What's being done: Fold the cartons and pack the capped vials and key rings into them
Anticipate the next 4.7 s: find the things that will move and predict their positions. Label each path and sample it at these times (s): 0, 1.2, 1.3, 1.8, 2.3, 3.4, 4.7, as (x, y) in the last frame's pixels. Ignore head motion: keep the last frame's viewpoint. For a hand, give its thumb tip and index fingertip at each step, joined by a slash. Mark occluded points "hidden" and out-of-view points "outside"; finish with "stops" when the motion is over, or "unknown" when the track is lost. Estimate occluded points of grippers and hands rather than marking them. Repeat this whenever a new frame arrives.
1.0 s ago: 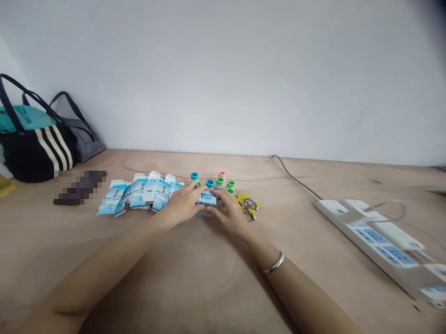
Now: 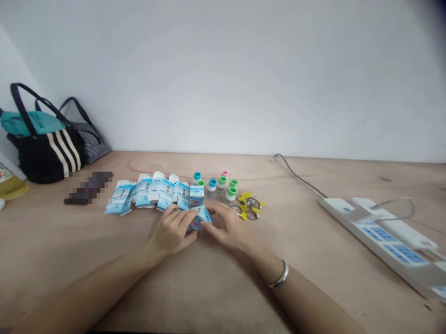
blue and white carton: (199, 218) (192, 218) (192, 220) (193, 228) (191, 224) (193, 228) (194, 228)
pink-capped vial: hidden (193, 217) (193, 219) hidden hidden (215, 218) (223, 194)
left hand: (194, 226)/(198, 212) (194, 230)/(195, 210) (194, 230)/(193, 212) (198, 236)/(202, 218) (196, 233)/(197, 217) (199, 235)/(198, 225) (197, 234)/(200, 224)
right hand: (202, 221)/(203, 212) (203, 222)/(198, 218) (203, 222)/(198, 217) (201, 237)/(203, 242) (199, 235)/(201, 241) (227, 214)/(226, 218) (231, 198)/(231, 192)

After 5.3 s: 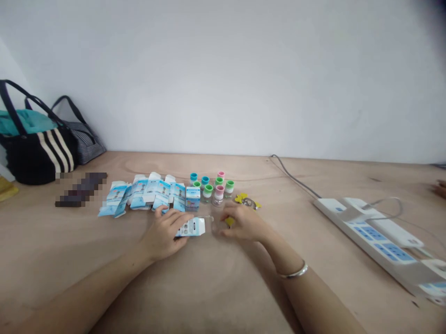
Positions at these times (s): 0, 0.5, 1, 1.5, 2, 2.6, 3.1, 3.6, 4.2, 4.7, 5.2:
blue and white carton: (191, 227) (197, 227) (193, 229) (199, 225) (200, 230) (154, 181) (129, 191) (123, 195) stops
blue and white carton: (193, 198) (193, 198) (193, 198) (193, 198) (193, 198) (193, 198) (193, 198) (193, 202) (191, 224) (193, 223) (183, 226)
key ring with yellow tag: (227, 223) (236, 211) (234, 213) (234, 213) hidden hidden hidden hidden hidden hidden hidden
left hand: (186, 231)/(194, 217) (192, 235)/(196, 217) (177, 220)/(186, 217) (187, 234)/(196, 222) (188, 222)/(196, 214) (141, 188)/(138, 178) (136, 186)/(127, 177) (183, 227)/(187, 219) (191, 230)/(188, 207) (194, 236)/(189, 207) (190, 234)/(187, 211)
right hand: (223, 229)/(223, 223) (229, 199)/(229, 196) (197, 241)/(201, 229) (205, 232)/(201, 226) (211, 217)/(211, 217) (207, 229)/(203, 215) (208, 220)/(203, 213) (196, 210)/(195, 200) (194, 228)/(194, 216) (207, 203)/(210, 201) (201, 228)/(195, 226)

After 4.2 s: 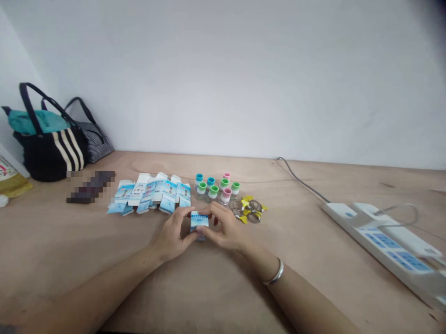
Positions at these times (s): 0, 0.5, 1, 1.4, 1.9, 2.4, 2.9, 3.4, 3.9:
blue and white carton: (199, 224) (200, 223) (190, 225) (192, 230) (194, 237) (192, 236) (191, 235) (201, 229) (199, 230)
pink-capped vial: hidden (200, 222) (204, 214) (208, 208) (212, 201) (203, 201) stops
key ring with yellow tag: hidden hidden hidden hidden (218, 226) (219, 230) (245, 203) stops
left hand: (196, 231)/(194, 208) (198, 237)/(194, 208) (195, 234)/(192, 211) (197, 239)/(198, 220) (197, 246)/(201, 227) (196, 245)/(199, 224) (190, 240)/(195, 220) (197, 239)/(199, 218) (181, 221)/(188, 216)
right hand: (199, 229)/(199, 217) (213, 205)/(215, 203) (206, 229)/(200, 227) (206, 237)/(206, 238) (218, 198)/(217, 197) (219, 232)/(222, 226) (248, 207)/(252, 209) (202, 239)/(208, 226) (204, 241)/(212, 234)

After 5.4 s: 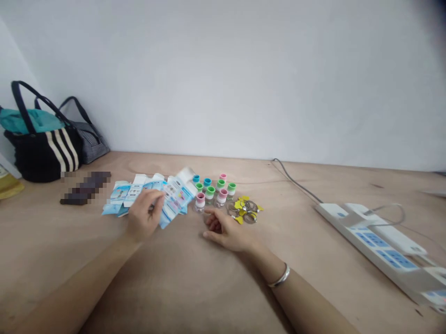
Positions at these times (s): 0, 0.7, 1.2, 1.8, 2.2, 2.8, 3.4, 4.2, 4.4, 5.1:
blue and white carton: (175, 198) (152, 188) (152, 188) (153, 189) (140, 182) (202, 237) (202, 226) stops
left hand: (161, 198)/(164, 194) (180, 225)/(189, 214) (189, 257)/(196, 223) (164, 198)/(161, 191) (143, 184)/(135, 176) (184, 238)/(195, 238) (180, 227)/(187, 212) (174, 221)/(178, 215) (176, 220)/(177, 214) (186, 228)/(189, 213)
right hand: (204, 233)/(203, 211) (204, 237)/(201, 229) (201, 242)/(196, 221) (201, 242)/(196, 221) (200, 241)/(195, 221) (206, 244)/(204, 211) (203, 232)/(200, 215) (202, 235)/(197, 216) stops

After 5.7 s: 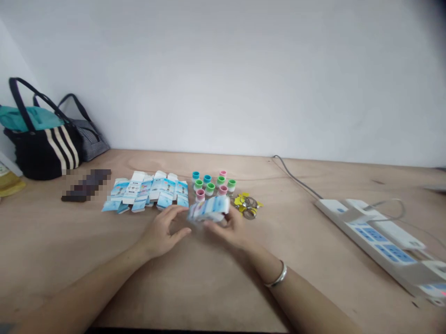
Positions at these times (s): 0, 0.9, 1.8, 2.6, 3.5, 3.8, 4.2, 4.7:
blue and white carton: (209, 210) (243, 183) (240, 180) stops
blue and white carton: (166, 190) (166, 190) (172, 185) (201, 219) (200, 227) (201, 228) (201, 229) (218, 198)
left hand: (186, 227)/(188, 210) (174, 221)/(174, 219) (175, 209)/(173, 190) (180, 222)/(177, 208) (183, 232)/(186, 213) (185, 231)/(189, 216) (190, 242)/(192, 213) (185, 229)/(185, 207)
right hand: (205, 219)/(209, 205) (235, 186)/(253, 179) (205, 222)/(202, 219) (211, 231)/(202, 205) (202, 241)/(194, 215) (202, 242)/(195, 217) (202, 244)/(197, 210) (218, 207)/(222, 189)

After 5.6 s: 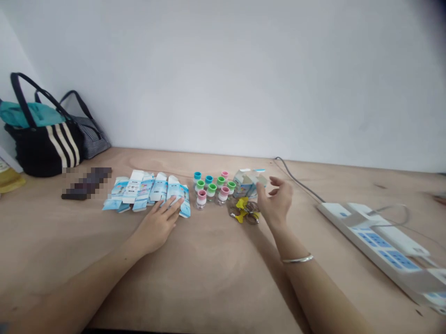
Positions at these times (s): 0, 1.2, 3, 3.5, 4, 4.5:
blue and white carton: (177, 196) (194, 213) (196, 228) (198, 230) (204, 221) (275, 187)
left hand: (173, 222)/(185, 214) (172, 210)/(173, 202) (183, 222)/(181, 218) (187, 241)/(189, 219) (188, 238)/(186, 215) (173, 221)/(174, 213)
right hand: (259, 182)/(270, 177) (199, 230)/(202, 197) (198, 243)/(194, 217) (199, 242)/(196, 213) (205, 231)/(206, 206) (267, 194)/(282, 187)

